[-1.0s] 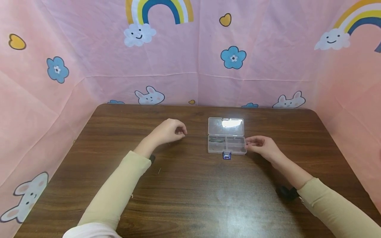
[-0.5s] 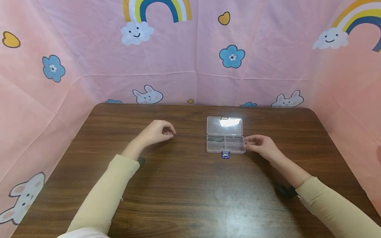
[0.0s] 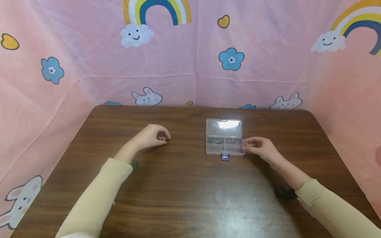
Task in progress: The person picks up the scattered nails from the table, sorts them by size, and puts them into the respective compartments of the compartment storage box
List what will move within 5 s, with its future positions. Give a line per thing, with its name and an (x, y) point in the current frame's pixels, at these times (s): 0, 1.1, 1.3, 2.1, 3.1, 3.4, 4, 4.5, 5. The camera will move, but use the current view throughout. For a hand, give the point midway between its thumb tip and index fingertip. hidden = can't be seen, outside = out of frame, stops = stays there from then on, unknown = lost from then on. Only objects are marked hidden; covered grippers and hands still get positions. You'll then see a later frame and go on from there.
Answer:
small thin metal nail: hidden (166, 146) (167, 146) (170, 142) (203, 137) (210, 139) (215, 144) stops
left hand: (161, 141) (160, 146) (161, 146) (163, 141) (195, 137) (203, 139) (208, 144) stops

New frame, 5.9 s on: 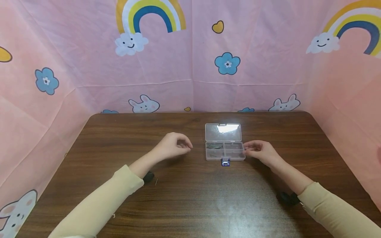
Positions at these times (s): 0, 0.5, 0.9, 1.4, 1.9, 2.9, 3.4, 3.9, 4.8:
small thin metal nail: (156, 182) (156, 182) (156, 182) (156, 182) (156, 182) (157, 182) (158, 180) (163, 168) (193, 148)
left hand: (184, 149) (170, 151) (162, 160) (158, 169) (155, 178) (153, 182) (152, 179) (156, 167) (186, 148)

